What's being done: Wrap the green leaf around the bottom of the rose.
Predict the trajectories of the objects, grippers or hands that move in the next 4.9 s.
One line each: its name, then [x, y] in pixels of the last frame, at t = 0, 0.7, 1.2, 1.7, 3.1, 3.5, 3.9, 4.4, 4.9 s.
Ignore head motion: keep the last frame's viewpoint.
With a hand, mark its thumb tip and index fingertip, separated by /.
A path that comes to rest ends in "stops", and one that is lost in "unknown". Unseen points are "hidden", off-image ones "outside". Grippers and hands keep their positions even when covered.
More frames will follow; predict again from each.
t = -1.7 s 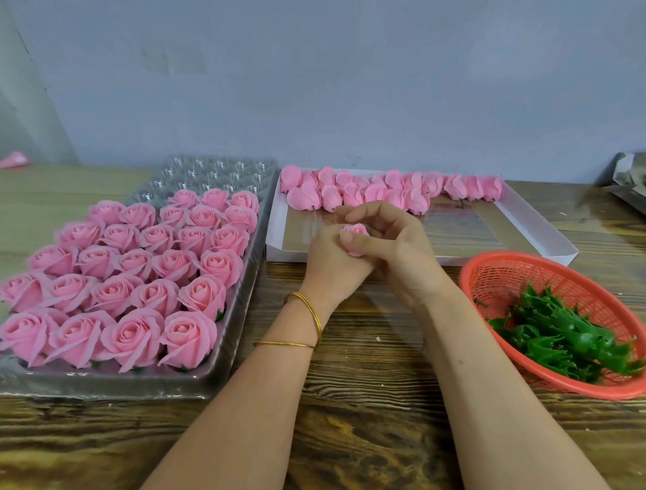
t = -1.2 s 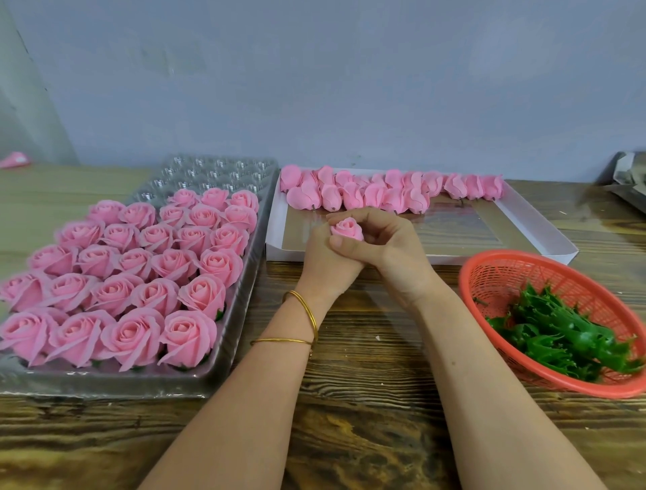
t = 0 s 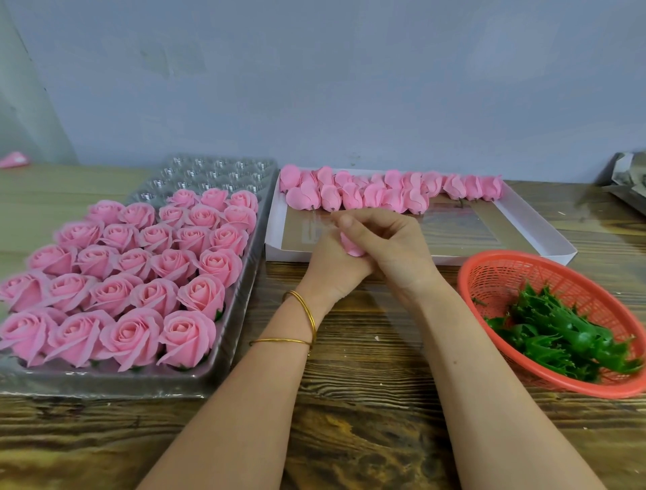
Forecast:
pink rose: [351, 243] [363, 244] [322, 219] [325, 218] [344, 213] [338, 225] [339, 229] [343, 230] [335, 206]
left hand: [384, 245]/[386, 242] [378, 251]/[386, 254] [358, 227]/[348, 229] [369, 222]/[355, 232] [378, 218]/[341, 178] [359, 211]/[359, 190] [353, 218]/[364, 211] [354, 225]/[359, 213] [344, 200]/[350, 201]
right hand: [340, 223]/[337, 219] [327, 256]/[327, 229] [364, 232]/[348, 209] [336, 251]/[326, 231] [352, 235]/[338, 226] [360, 242]/[344, 222] [356, 249]/[339, 228] [361, 243]/[358, 219] [350, 228]/[374, 195]

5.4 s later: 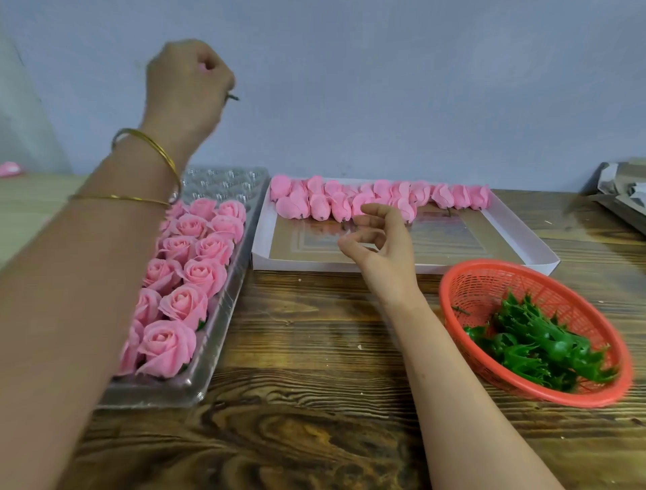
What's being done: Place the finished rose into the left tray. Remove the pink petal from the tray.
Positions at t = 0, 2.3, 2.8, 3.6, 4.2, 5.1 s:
pink rose: [205, 69] hidden hidden [142, 204] stops
right hand: [339, 238]/[360, 207] [336, 246]/[341, 219] [340, 248]/[342, 222] [355, 238]/[355, 213] [416, 194]/[413, 189] [407, 211]/[418, 217]

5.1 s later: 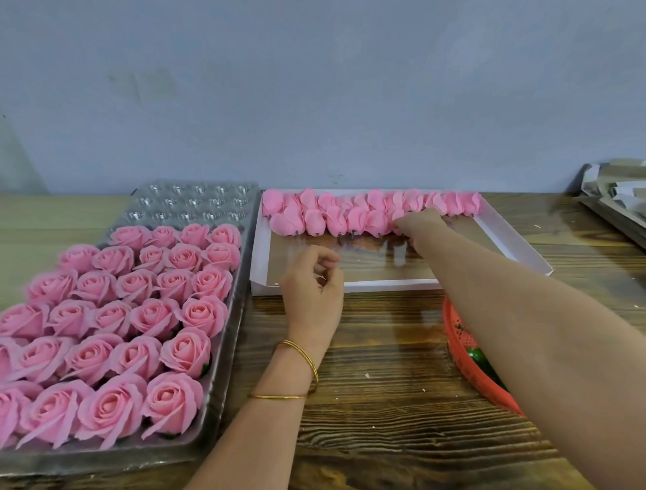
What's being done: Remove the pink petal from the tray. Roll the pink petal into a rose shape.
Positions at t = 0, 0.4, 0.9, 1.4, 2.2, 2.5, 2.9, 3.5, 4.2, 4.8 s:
pink rosebud: [399, 221] [403, 218] [376, 168] [330, 245] [328, 262] [338, 274] [334, 276] [326, 270] [320, 266] [321, 266]
left hand: [330, 271]/[340, 259] [328, 266]/[337, 256] [326, 259]/[332, 248] [362, 254]/[351, 242] [360, 264]/[349, 253] [369, 270]/[367, 267] [366, 266]/[361, 270] [354, 257]/[347, 265] [358, 252]/[349, 259] [353, 250]/[350, 256]
right hand: [402, 222]/[414, 228] [401, 218]/[408, 223] [368, 183]/[377, 190] [328, 265]/[327, 254] [353, 277]/[337, 251] [337, 259]/[342, 248] [336, 267]/[337, 252] [353, 279]/[338, 261] [329, 296]/[319, 261] [321, 298]/[323, 256]

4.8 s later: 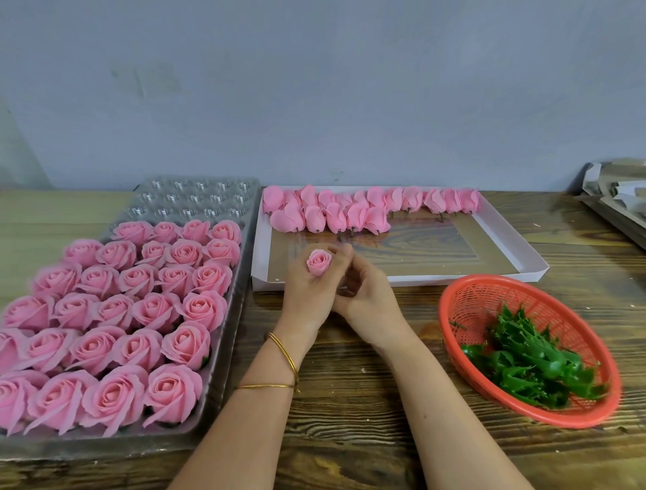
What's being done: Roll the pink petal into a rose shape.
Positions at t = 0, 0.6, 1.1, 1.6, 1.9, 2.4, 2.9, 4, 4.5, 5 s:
pink rosebud: [319, 263] [316, 264] [318, 265] [314, 262] [314, 262] [311, 262] [317, 261] [329, 272] [324, 275] [317, 266]
left hand: [351, 248]/[347, 254] [348, 246]/[353, 252] [353, 252]/[349, 257] [337, 241]/[344, 263] [346, 245]/[350, 258] [331, 235]/[341, 265] [348, 246]/[352, 256] [352, 258]/[358, 263] [349, 254]/[357, 262] [333, 242]/[340, 269]
right hand: [319, 295]/[322, 253] [319, 294]/[313, 255] [323, 290]/[316, 255] [318, 293]/[317, 265] [322, 288]/[316, 262] [318, 292]/[316, 264] [321, 285]/[314, 252] [323, 270]/[327, 259] [330, 262]/[325, 260] [329, 295]/[323, 274]

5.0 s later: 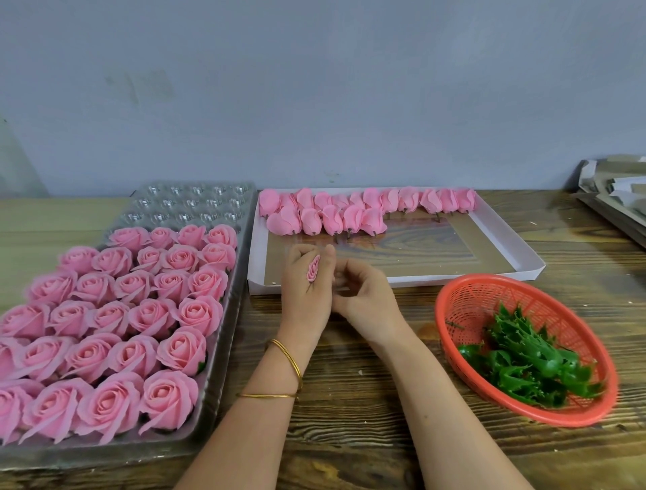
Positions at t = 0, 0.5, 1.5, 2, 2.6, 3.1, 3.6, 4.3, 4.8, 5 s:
left hand: [328, 245]/[336, 271] [348, 249]/[345, 258] [338, 244]/[349, 256] [332, 238]/[340, 265] [340, 243]/[343, 264] [329, 238]/[335, 275] [337, 240]/[348, 255] [336, 244]/[347, 252] [330, 247]/[333, 272] [344, 254]/[344, 273]
right hand: [325, 298]/[319, 276] [318, 294]/[311, 256] [319, 290]/[311, 263] [313, 296]/[309, 265] [319, 290]/[308, 270] [314, 293]/[316, 272] [319, 290]/[304, 269] [317, 289]/[312, 266] [334, 263]/[337, 256] [324, 262]/[331, 258]

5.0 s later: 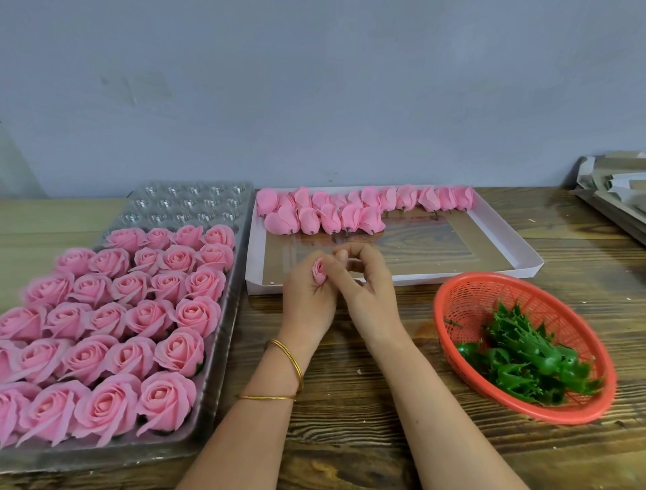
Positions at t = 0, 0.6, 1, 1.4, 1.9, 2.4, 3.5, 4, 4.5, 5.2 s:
pink rosebud: [319, 271] [321, 275] [319, 276] [319, 278] [319, 279] [312, 270] [301, 264] stops
left hand: [342, 253]/[342, 272] [345, 257]/[350, 271] [345, 256]/[352, 262] [343, 259]/[348, 274] [343, 258]/[350, 269] [328, 247]/[336, 269] [339, 241]/[338, 266] [320, 234]/[325, 275] [337, 246]/[342, 257] [335, 241]/[344, 260]
right hand: [322, 261]/[329, 257] [321, 266]/[327, 264] [318, 270]/[320, 266] [317, 271]/[319, 262] [318, 273]/[316, 265] [326, 262]/[318, 260] [316, 288]/[306, 275] [309, 291]/[316, 267] [319, 291]/[304, 267] [315, 292]/[307, 263]

